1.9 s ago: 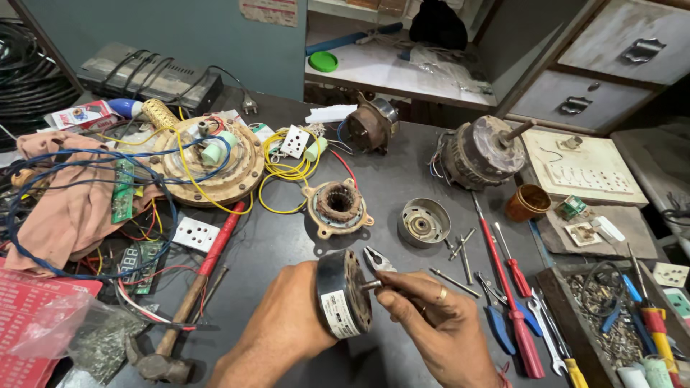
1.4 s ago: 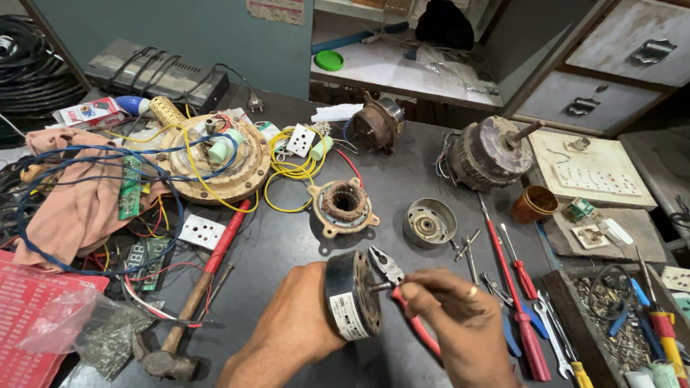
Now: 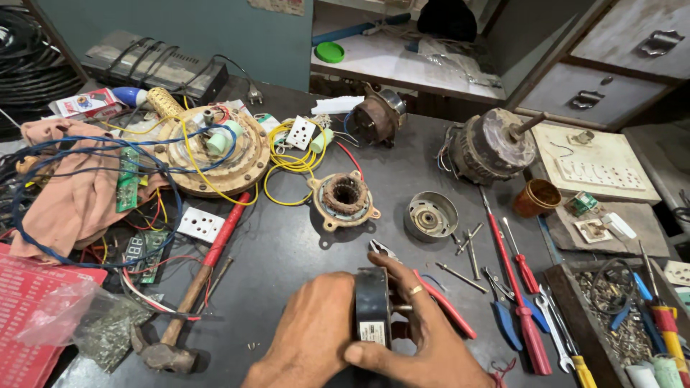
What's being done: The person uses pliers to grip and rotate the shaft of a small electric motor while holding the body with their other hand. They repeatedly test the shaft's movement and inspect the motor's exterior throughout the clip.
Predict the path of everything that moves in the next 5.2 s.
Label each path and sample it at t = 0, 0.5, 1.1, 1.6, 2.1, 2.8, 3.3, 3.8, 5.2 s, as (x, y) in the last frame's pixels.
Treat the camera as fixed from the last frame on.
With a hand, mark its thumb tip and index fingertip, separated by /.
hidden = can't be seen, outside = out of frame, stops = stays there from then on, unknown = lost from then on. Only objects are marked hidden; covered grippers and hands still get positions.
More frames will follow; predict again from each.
small black electric motor: (372, 310) (382, 325) (390, 334) (395, 327) (393, 332) (398, 300) (400, 287) (382, 277) (359, 258)
left hand: (367, 319)/(358, 306) (349, 340)/(365, 309) (365, 325)/(363, 313) (369, 317)/(369, 308) (362, 339)/(374, 317) (377, 337)/(379, 279) (383, 281)/(395, 277) (377, 267)/(390, 263) (347, 246)/(359, 248)
right hand: (353, 355)/(376, 256) (361, 362)/(372, 286) (364, 364)/(372, 289) (364, 357)/(385, 287) (366, 360)/(389, 288) (356, 343)/(422, 242) (362, 319)/(427, 231) (356, 323)/(416, 234) (474, 281)/(475, 265)

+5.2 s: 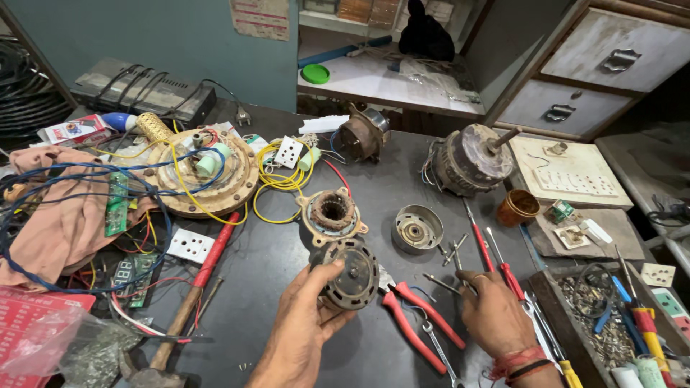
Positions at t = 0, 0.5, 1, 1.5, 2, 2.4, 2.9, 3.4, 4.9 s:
small black electric motor: (346, 275) (344, 282) (346, 285) (349, 286) (352, 291) (346, 281) (389, 319) (389, 332) (344, 278)
long steel shaft rod: (445, 285) (445, 260) (399, 281) (402, 277) (390, 287) (453, 271) (462, 298) stops
left hand: (334, 264)/(346, 265) (321, 253)/(343, 265) (326, 256)/(343, 272) (331, 259)/(348, 275) (339, 261)/(352, 280) (362, 297)/(349, 272) (376, 353)/(383, 320) (400, 305)/(383, 280) (323, 266)/(347, 259)
right hand: (462, 293)/(463, 277) (442, 274)/(445, 260) (395, 289)/(393, 277) (398, 286)/(395, 272) (384, 298)/(383, 281) (445, 282)/(456, 271) (412, 284)/(399, 244) (444, 291)/(398, 285) (391, 308)/(392, 292)

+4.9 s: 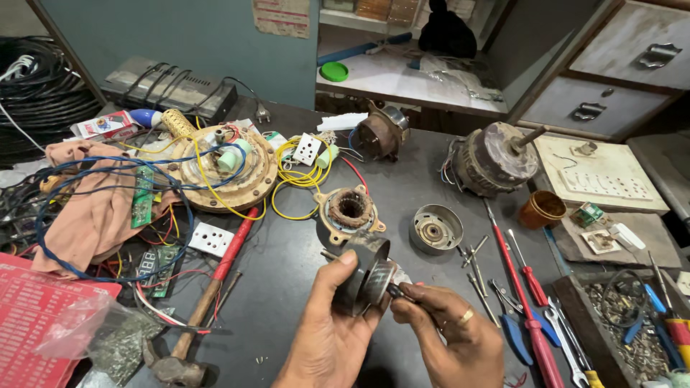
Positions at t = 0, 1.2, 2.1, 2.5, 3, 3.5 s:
small black electric motor: (362, 276) (365, 282) (326, 276) (315, 270) stops
red-handled pliers: (403, 280) (403, 280) (430, 297) (418, 304) (394, 314) (391, 320)
left hand: (342, 263)/(365, 256) (361, 265)/(377, 267) (321, 246)/(328, 256) (310, 237)/(313, 255) (323, 241)/(314, 248) (332, 250)/(314, 244)
right hand: (409, 308)/(410, 292) (393, 312)/(403, 286) (427, 320)/(446, 307) (432, 334)/(423, 296) (411, 345)/(404, 295) (399, 346)/(398, 308)

